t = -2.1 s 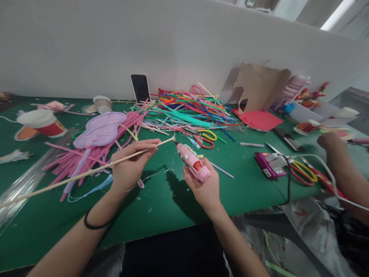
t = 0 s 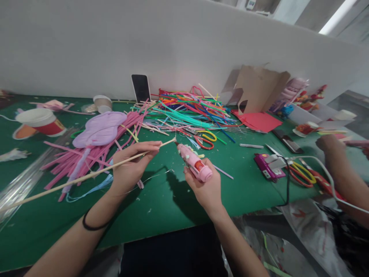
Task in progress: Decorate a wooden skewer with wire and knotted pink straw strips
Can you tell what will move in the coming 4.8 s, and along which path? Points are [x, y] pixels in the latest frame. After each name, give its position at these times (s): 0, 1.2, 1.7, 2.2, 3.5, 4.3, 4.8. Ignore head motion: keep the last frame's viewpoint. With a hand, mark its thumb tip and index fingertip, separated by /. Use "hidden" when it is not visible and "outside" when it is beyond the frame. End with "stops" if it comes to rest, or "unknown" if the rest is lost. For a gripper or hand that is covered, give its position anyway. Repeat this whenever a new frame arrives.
long wooden skewer: [89, 175] [90, 177] [91, 177] [91, 177] [90, 168] [87, 155] [89, 155]
pink hot glue gun: [194, 162] [194, 162] [194, 162] [194, 164] [200, 160] [221, 158] [201, 167]
thin silver wire: [157, 175] [157, 175] [158, 175] [157, 177] [145, 183] hidden hidden
left hand: [158, 150]/[159, 150] [159, 151]/[160, 151] [159, 151]/[160, 151] [160, 152]/[162, 153] [156, 150]/[155, 148] [154, 145]/[152, 142] [156, 147]/[153, 144]
right hand: [186, 171]/[195, 173] [185, 170]/[196, 173] [185, 171]/[196, 173] [184, 172]/[196, 174] [191, 168]/[198, 168] [209, 164]/[211, 167] [189, 177]/[200, 176]

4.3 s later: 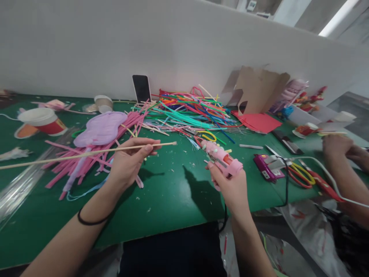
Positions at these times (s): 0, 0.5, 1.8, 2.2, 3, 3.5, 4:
long wooden skewer: [89, 154] [91, 154] [102, 148] stops
pink hot glue gun: [221, 158] [201, 167] [191, 172] [192, 171] stops
right hand: [209, 164]/[211, 167] [189, 177]/[200, 176] [186, 179]/[194, 177] [187, 177]/[195, 177] [187, 178]/[195, 177] stops

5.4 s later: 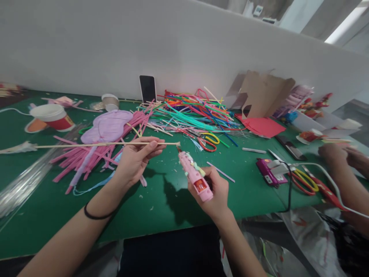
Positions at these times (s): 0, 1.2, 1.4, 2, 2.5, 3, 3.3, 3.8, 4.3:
pink hot glue gun: [195, 175] [194, 175] [194, 173] [194, 175] [192, 176] [208, 174] [206, 172] [210, 171] [211, 172]
thin silver wire: hidden hidden hidden [169, 152] [172, 164] [151, 181] [152, 181] stops
left hand: [159, 143]/[157, 141] [159, 143]/[157, 140] [159, 143]/[158, 141] [161, 145]/[158, 141] [160, 145]/[158, 140] [165, 148]/[162, 144] [166, 150]/[164, 146] [168, 150]/[165, 147] [169, 152]/[167, 149]
right hand: [189, 182]/[197, 181] [189, 181]/[196, 179] [190, 181]/[197, 179] [189, 181]/[195, 178] [188, 184]/[195, 180] [202, 184]/[213, 184] [199, 182]/[212, 183] [202, 179]/[210, 179] [202, 180]/[210, 178]

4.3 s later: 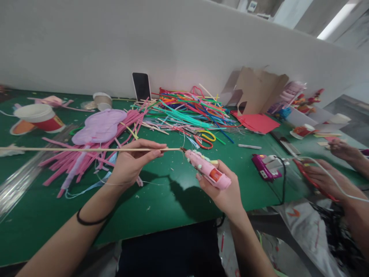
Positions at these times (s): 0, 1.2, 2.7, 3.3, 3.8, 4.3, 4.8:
long wooden skewer: [92, 150] [113, 141] [110, 140] [109, 143] stops
pink hot glue gun: [207, 169] [222, 159] stops
thin silver wire: [149, 183] [179, 150] [174, 151] [174, 160] [173, 157] [171, 163] [171, 163]
left hand: [164, 151]/[161, 148] [159, 144]/[156, 143] [158, 141]/[155, 141] [159, 143]/[158, 143] [159, 143]/[157, 143] stops
right hand: [199, 178]/[206, 176] [188, 137]/[182, 145] [171, 139]/[165, 142] [168, 143]/[166, 145] [175, 136]/[170, 146] [178, 143]/[171, 148] [180, 142]/[173, 146]

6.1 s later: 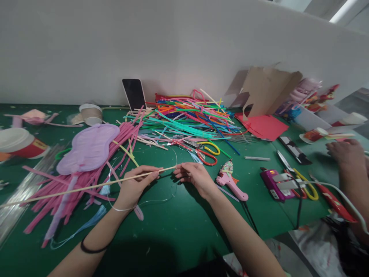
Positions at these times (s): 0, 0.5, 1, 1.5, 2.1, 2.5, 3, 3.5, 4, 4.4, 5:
long wooden skewer: [92, 187] [96, 207] [117, 214] [121, 215] [123, 215] [123, 215] [121, 215] [108, 214] [106, 182] [104, 179] [104, 179]
thin silver wire: [170, 198] [170, 203] [169, 207] [170, 205] [171, 206] [171, 207] [170, 206] [158, 217] [179, 185] stops
left hand: [159, 173]/[157, 171] [162, 177]/[162, 175] [167, 183]/[169, 181] [168, 185]/[170, 183] [167, 186]/[170, 184] [167, 185]/[170, 183] [166, 185]/[169, 183] [164, 184]/[166, 182] [155, 175]/[152, 174] stops
right hand: [180, 163]/[175, 168] [175, 171]/[174, 171] [179, 173]/[180, 174] [179, 174]/[180, 175] [181, 175]/[180, 173] [180, 176]/[178, 172] [180, 174]/[178, 172] [176, 178]/[177, 171] [181, 165]/[175, 166] [179, 169]/[176, 171] [178, 169]/[176, 172]

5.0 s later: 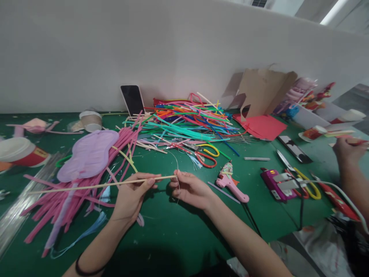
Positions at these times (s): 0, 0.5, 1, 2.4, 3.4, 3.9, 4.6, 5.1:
long wooden skewer: [104, 185] [107, 186] [99, 196] [89, 204] [87, 199] [84, 200] [77, 210] [142, 130]
thin silver wire: [179, 189] [179, 188] [176, 180] [167, 210] [166, 210] [166, 209] [173, 169] hidden
left hand: [157, 180]/[153, 178] [156, 180]/[152, 178] [153, 180]/[151, 177] [157, 182]/[155, 178] [160, 182]/[157, 180] [158, 181]/[157, 178] [161, 187]/[163, 184] [156, 181]/[155, 177]
right hand: [177, 173]/[175, 176] [176, 173]/[172, 172] [179, 166]/[173, 166] [183, 162]/[172, 175] [173, 172]/[173, 181] [173, 178]/[171, 172] [173, 178]/[170, 183] [154, 196]/[154, 194]

